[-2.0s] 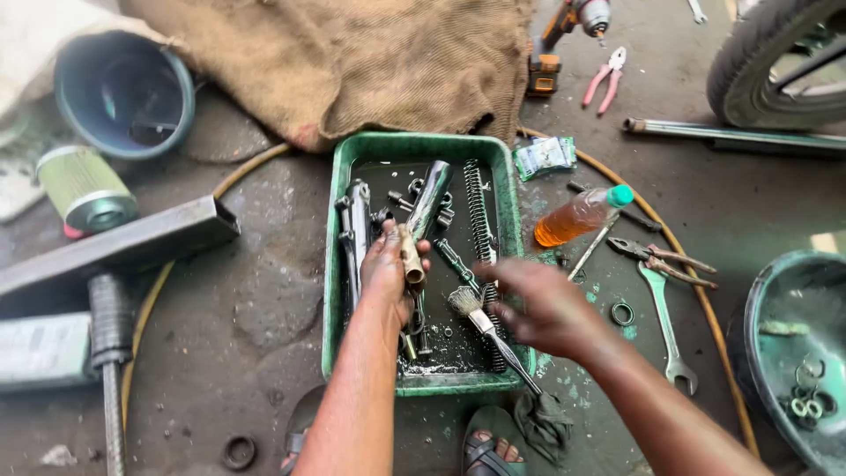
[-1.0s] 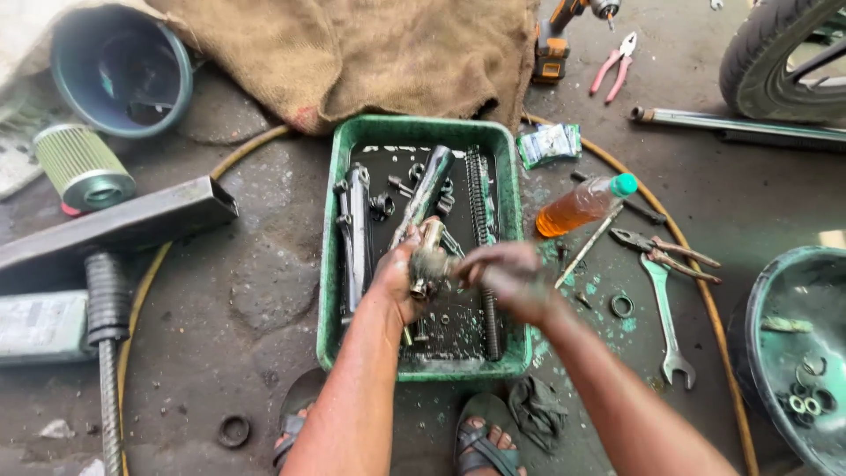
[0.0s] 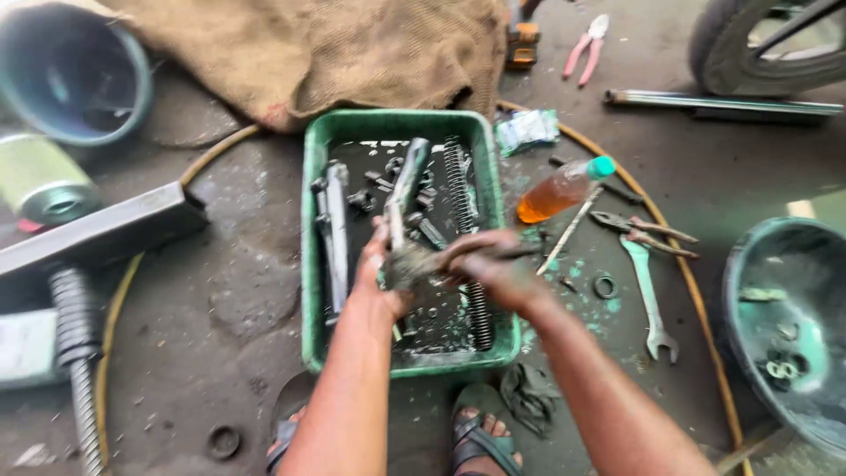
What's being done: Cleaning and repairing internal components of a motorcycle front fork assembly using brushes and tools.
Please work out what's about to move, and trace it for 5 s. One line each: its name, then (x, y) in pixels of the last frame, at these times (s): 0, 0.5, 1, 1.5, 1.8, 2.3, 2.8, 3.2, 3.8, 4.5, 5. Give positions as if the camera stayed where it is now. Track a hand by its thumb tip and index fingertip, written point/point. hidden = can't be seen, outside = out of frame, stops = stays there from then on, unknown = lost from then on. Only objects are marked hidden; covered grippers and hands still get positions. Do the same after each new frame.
short hollow metal tube: (395, 231) (395, 260) (402, 246) (405, 254) (404, 232) (462, 242) (484, 251) (492, 227) (441, 235) (435, 254) (435, 230)
paintbrush with dark handle: (456, 258) (457, 279) (453, 272) (417, 334) stops
left hand: (375, 223)/(404, 239) (395, 226)/(394, 220) (386, 223)/(391, 214) (390, 228)/(405, 226) (407, 223)/(406, 231) (425, 236)/(421, 206) (449, 255)/(456, 205) (438, 232)/(430, 190) (408, 221)/(431, 210) (426, 238)/(436, 243) (449, 245)/(449, 224)
right hand: (450, 274)/(438, 272) (462, 275)/(445, 270) (456, 281)/(440, 279) (428, 304)/(406, 253) (394, 307)/(385, 236) (491, 245)/(487, 192) (499, 262)/(481, 204) (499, 247)/(496, 206) (432, 313)/(423, 303) (508, 360)/(507, 360) (492, 306)/(484, 299)

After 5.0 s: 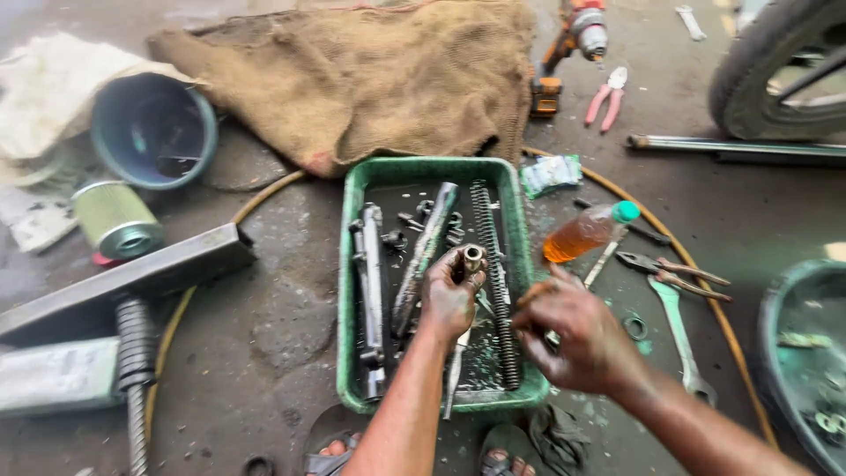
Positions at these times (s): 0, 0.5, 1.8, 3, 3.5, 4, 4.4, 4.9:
short hollow metal tube: (468, 260) (513, 268) (498, 256) (437, 271) (442, 275) (446, 274) (436, 275) (437, 277)
paintbrush with dark handle: (456, 360) (456, 360) (456, 360) (522, 296) (518, 288) (536, 288) (536, 291) (496, 298)
left hand: (481, 275)/(481, 255) (509, 284)/(535, 266) (449, 246)/(450, 244) (436, 247)/(434, 248) (437, 252)/(424, 249) (440, 250)/(438, 247) (431, 249)/(416, 243) (435, 255)/(402, 253)
right hand: (525, 335)/(518, 327) (548, 352)/(550, 348) (518, 272)/(516, 252) (502, 312)/(488, 298) (498, 302)/(482, 286) (512, 300)/(498, 284) (503, 307)/(490, 296) (493, 315)/(481, 305)

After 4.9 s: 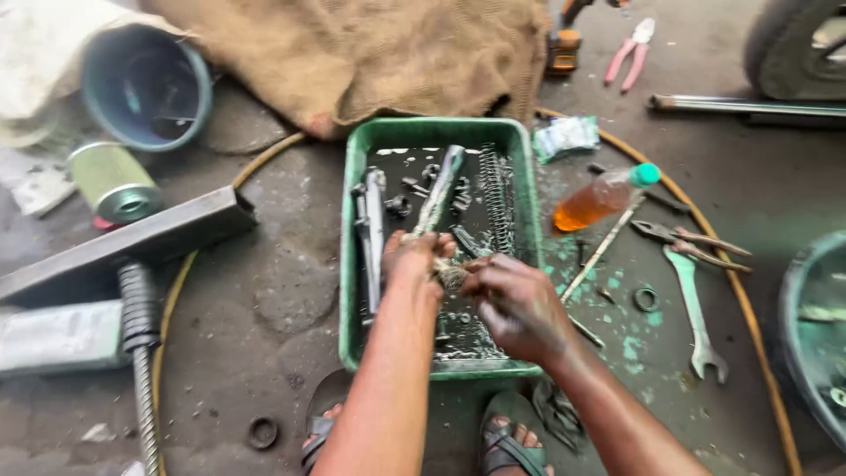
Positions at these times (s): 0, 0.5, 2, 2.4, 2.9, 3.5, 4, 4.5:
short hollow metal tube: (434, 259) (426, 258) (424, 253) (422, 253) (423, 259) (420, 249) (415, 247) (428, 245)
paintbrush with dark handle: (482, 287) (505, 304) (477, 311) (504, 276) (483, 274) (453, 345) stops
green-handled screwdriver: (469, 245) (469, 245) (469, 245) (469, 245) (469, 245) (463, 240) (537, 231) (468, 319)
left hand: (431, 236)/(398, 233) (424, 230)/(425, 228) (407, 222)/(422, 232) (413, 225)/(409, 226) (410, 229)/(419, 235) (417, 223)/(419, 220) (403, 218)/(407, 217) (415, 217)/(427, 219)
right hand: (484, 303)/(472, 292) (487, 311)/(473, 295) (474, 310)/(463, 302) (466, 271)/(464, 260) (462, 277)/(456, 264) (481, 270)/(477, 245) (510, 249)/(519, 231) (447, 311)/(462, 294)

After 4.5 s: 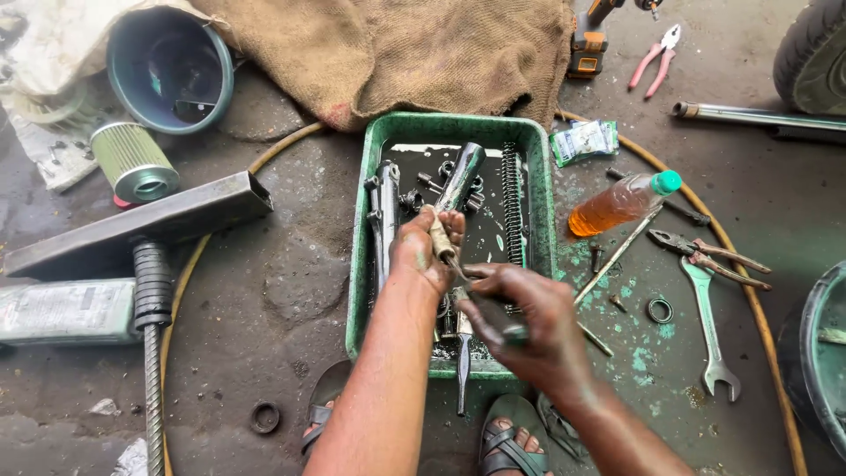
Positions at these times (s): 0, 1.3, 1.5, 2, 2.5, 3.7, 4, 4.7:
short hollow metal tube: (439, 237) (438, 238) (436, 238) (426, 229) (442, 231) (435, 220) (450, 210) (428, 199)
green-handled screwdriver: (489, 311) (505, 293) (510, 288) (534, 285) (506, 301) (622, 267) (652, 263) (589, 230)
left hand: (427, 209)/(439, 211) (426, 198)/(425, 207) (423, 196)/(425, 202) (408, 195)/(426, 200) (411, 202)/(433, 207) (418, 179)/(437, 184) (475, 222)/(471, 195) (443, 208)/(439, 183)
right hand: (461, 303)/(476, 287) (481, 295)/(487, 276) (484, 298)/(493, 279) (502, 294)/(514, 276) (486, 299)/(496, 279) (567, 274)/(591, 245) (588, 260)/(617, 232) (549, 233)/(568, 236)

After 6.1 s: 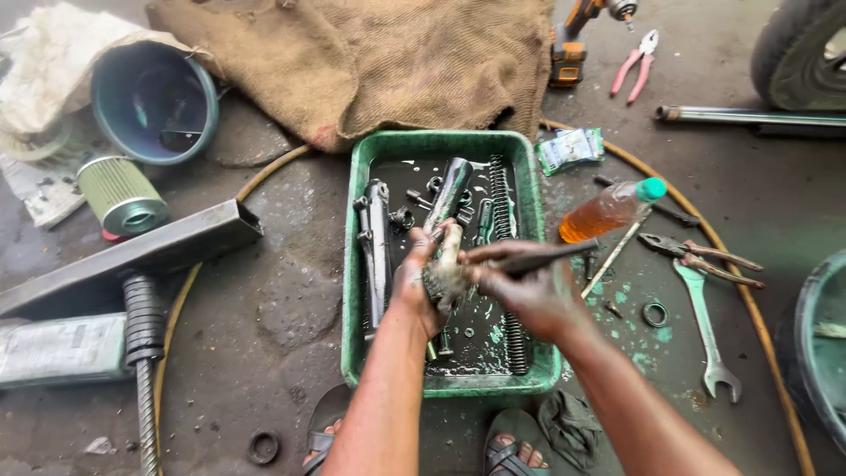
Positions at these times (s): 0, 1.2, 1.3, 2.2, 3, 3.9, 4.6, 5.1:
short hollow metal tube: (448, 251) (433, 284) (428, 273) (426, 269) (426, 275) (462, 263) (450, 259) (447, 274)
paintbrush with dark handle: (496, 268) (516, 272) (518, 286) (491, 306) (502, 294) (542, 251) (529, 240) (496, 272)
left hand: (412, 228)/(449, 226) (429, 246)/(431, 246) (427, 241)/(429, 243) (409, 239)/(418, 246) (419, 243)/(420, 243) (440, 265)/(433, 247) (439, 258)/(441, 240) (446, 251)/(433, 238)
right hand: (480, 267)/(476, 250) (505, 272)/(495, 262) (501, 285)/(490, 273) (477, 308)/(475, 291) (500, 283)/(492, 270) (534, 243)/(529, 235) (530, 241)/(517, 237) (488, 279)/(485, 268)

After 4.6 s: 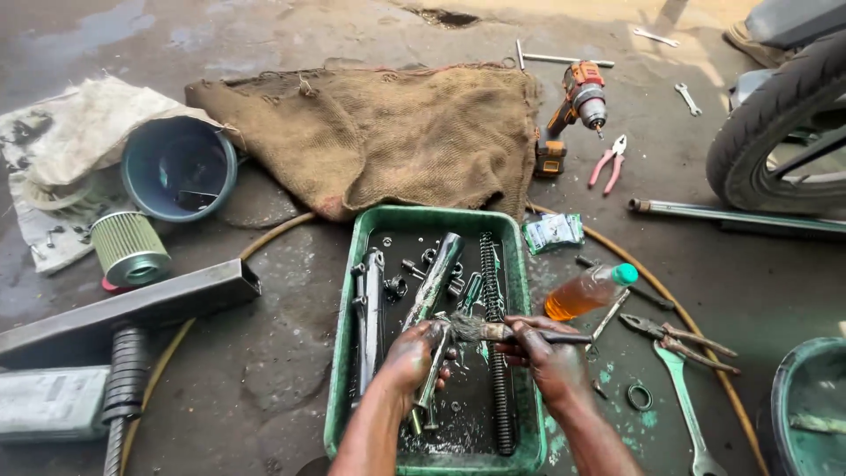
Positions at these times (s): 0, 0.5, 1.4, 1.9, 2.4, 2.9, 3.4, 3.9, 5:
short hollow metal tube: (438, 340) (434, 355) (428, 337) (406, 332) (427, 336) (432, 326) (429, 322) (478, 331) (499, 337)
paintbrush with dark handle: (513, 333) (482, 362) (510, 355) (494, 372) (451, 381) stops
left hand: (428, 339)/(430, 321) (435, 332)/(423, 318) (410, 325)/(416, 321) (400, 323)/(380, 319) (416, 311)/(408, 322) (432, 309)/(422, 320) (436, 301)/(419, 312) (453, 309)/(446, 320) (481, 325)/(480, 293)
right hand: (514, 328)/(502, 323) (474, 363)/(472, 351) (498, 353)/(496, 345) (488, 382)/(486, 357) (449, 385)/(443, 340) (472, 383)/(439, 329) (461, 375)/(455, 317) (483, 347)/(479, 295) (514, 355)/(501, 313)

